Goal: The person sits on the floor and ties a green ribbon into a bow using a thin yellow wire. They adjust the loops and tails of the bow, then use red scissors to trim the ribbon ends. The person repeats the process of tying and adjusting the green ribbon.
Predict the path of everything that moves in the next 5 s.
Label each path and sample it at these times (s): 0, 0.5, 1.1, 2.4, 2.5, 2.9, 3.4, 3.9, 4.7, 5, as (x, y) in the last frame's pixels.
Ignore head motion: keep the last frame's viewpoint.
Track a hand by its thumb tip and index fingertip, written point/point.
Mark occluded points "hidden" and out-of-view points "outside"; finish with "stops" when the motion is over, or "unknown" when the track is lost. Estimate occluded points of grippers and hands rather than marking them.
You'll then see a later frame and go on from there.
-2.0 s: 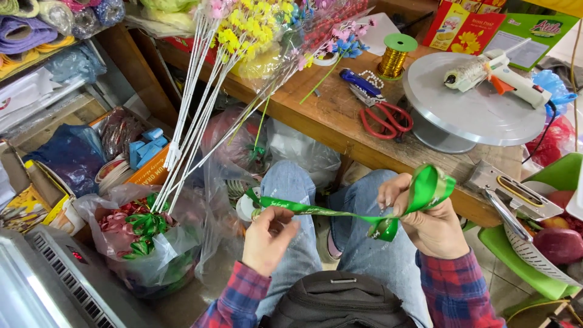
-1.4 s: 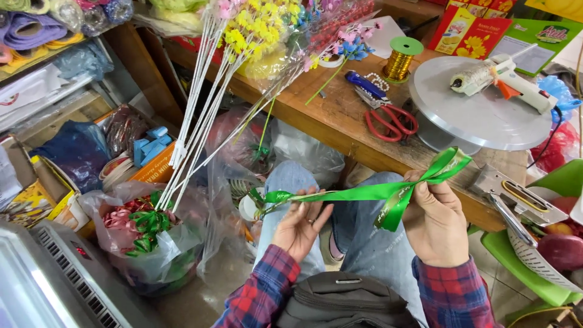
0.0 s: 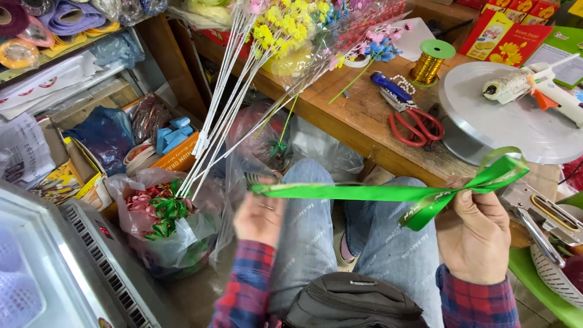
green ribbon bow with thin gold strip: (442, 194) (440, 192) (469, 195) (464, 207) (465, 207) (439, 208) (395, 209) (361, 221) (342, 232) (342, 232)
left hand: (254, 194)/(257, 187) (189, 176)/(180, 163) (336, 222)/(355, 233) (307, 206)/(305, 205) (306, 207)/(302, 205) (296, 206)/(289, 207) (291, 200)/(287, 195) (310, 204)/(307, 183) (315, 217)/(314, 186) (319, 218)/(316, 188)
right hand: (459, 194)/(463, 184) (459, 191)/(462, 184) (493, 193)/(502, 178) (483, 208)/(494, 189) (483, 209)/(494, 191) (453, 212)/(456, 200) (404, 205)/(406, 202) (355, 213)/(355, 212) (336, 220)/(336, 221) (338, 222)/(337, 223)

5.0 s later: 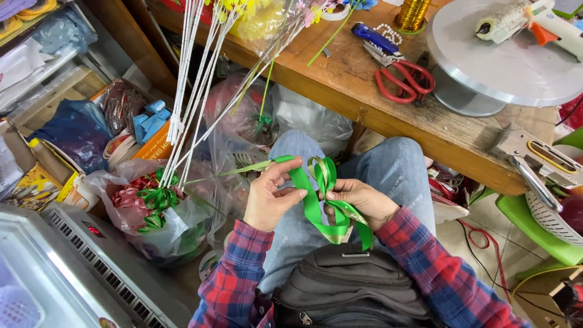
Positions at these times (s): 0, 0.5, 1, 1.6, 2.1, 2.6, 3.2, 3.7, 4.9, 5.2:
green ribbon bow with thin gold strip: (330, 204) (329, 204) (317, 200) (336, 193) (326, 201) (335, 193) (327, 206) (323, 206) (319, 198) (318, 193)
left hand: (305, 193)/(298, 161) (304, 194)/(299, 162) (303, 195)/(303, 162) (315, 211)/(321, 196) (300, 186)/(302, 183) (276, 192)/(261, 197) (301, 196)/(292, 182) (303, 197)/(296, 184) (316, 211)/(311, 180) (310, 212)/(311, 179)
right hand: (325, 194)/(324, 195) (324, 194)/(323, 196) (313, 202)/(309, 198) (331, 186)/(327, 187) (323, 191)/(318, 190) (330, 176)/(326, 170) (317, 194)/(317, 194) (316, 196)/(319, 199) (311, 199)/(310, 190) (314, 201)/(314, 189)

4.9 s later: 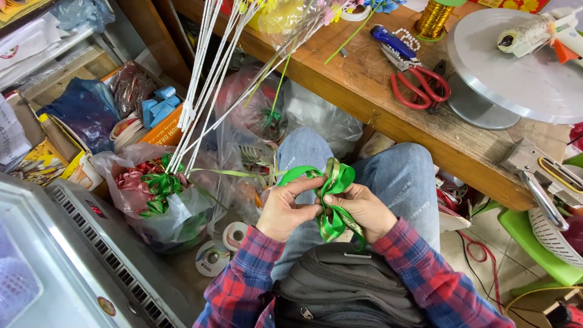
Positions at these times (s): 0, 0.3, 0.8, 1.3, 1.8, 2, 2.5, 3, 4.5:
green ribbon bow with thin gold strip: (328, 198) (328, 192) (453, 146) outside outside outside outside outside (454, 170)
left hand: (324, 211)/(322, 179) (318, 210)/(323, 178) (324, 195)/(322, 181) (356, 191)/(340, 171) (311, 154)/(318, 145) (321, 155)/(328, 149) (413, 165)/(394, 146) (418, 145)/(407, 151) (335, 225)/(364, 182)
right hand: (320, 198)/(319, 189) (322, 200)/(323, 189) (467, 156)/(478, 135) outside outside outside outside outside (447, 192)/(442, 184)

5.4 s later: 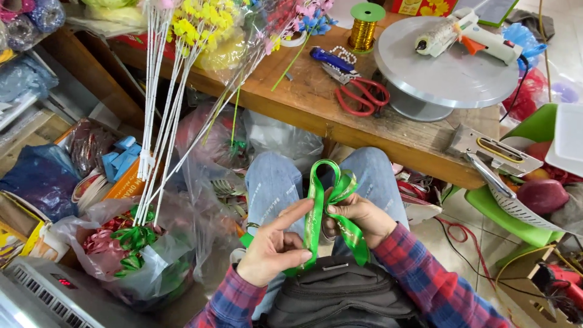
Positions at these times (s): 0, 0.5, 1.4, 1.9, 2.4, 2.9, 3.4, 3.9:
green ribbon bow with thin gold strip: (330, 202) (324, 204) (323, 204) (322, 204) (320, 203) (340, 187) (362, 168) (380, 154)
left hand: (311, 255)/(311, 204) (313, 252)/(311, 206) (318, 255)/(314, 205) (318, 252)/(312, 201) (315, 249)/(310, 200) (296, 229)/(289, 208) (293, 218)/(299, 208) (282, 222)/(295, 216)
right hand: (328, 211)/(321, 208) (324, 210)/(321, 209) (321, 211)/(315, 207) (317, 211)/(312, 208) (315, 211)/(310, 200) (341, 176)/(340, 175) (367, 157)/(368, 153) (389, 140)/(399, 137)

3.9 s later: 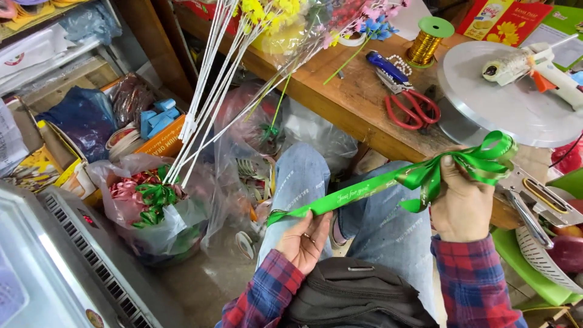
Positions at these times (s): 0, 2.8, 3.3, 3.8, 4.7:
green ribbon bow with thin gold strip: (430, 169) (527, 119) (528, 119) (506, 149) (398, 192)
left hand: (309, 213)/(322, 211) (381, 165)/(388, 149) (383, 165)/(389, 153) (318, 163)/(322, 162) (258, 181)/(246, 184)

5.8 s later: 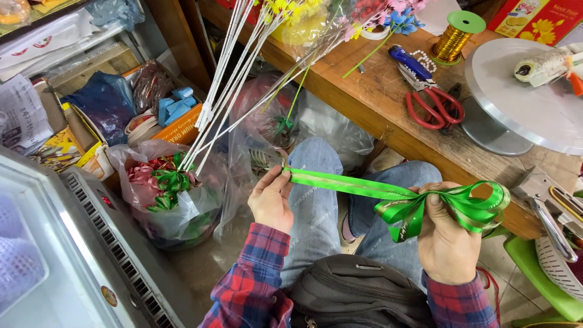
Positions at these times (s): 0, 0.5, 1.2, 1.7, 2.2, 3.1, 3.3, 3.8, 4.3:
green ribbon bow with thin gold strip: (422, 198) (421, 201) (410, 210) (405, 182) (425, 188) (409, 175) (408, 187) (356, 194) (345, 194)
left hand: (286, 174)/(279, 169) (291, 171)/(280, 161) (302, 165)/(282, 149) (320, 173)/(299, 133) (302, 164)/(282, 139) (288, 174)/(279, 138) (295, 178)/(291, 142) (330, 196)/(331, 150) (333, 200)/(329, 153)
right hand: (433, 196)/(433, 192) (435, 201)/(440, 194) (422, 207)/(426, 201) (408, 171)/(405, 166) (435, 180)/(435, 174) (416, 171)/(416, 167) (411, 177)/(411, 174) (347, 197)/(345, 184) (337, 198)/(332, 187)

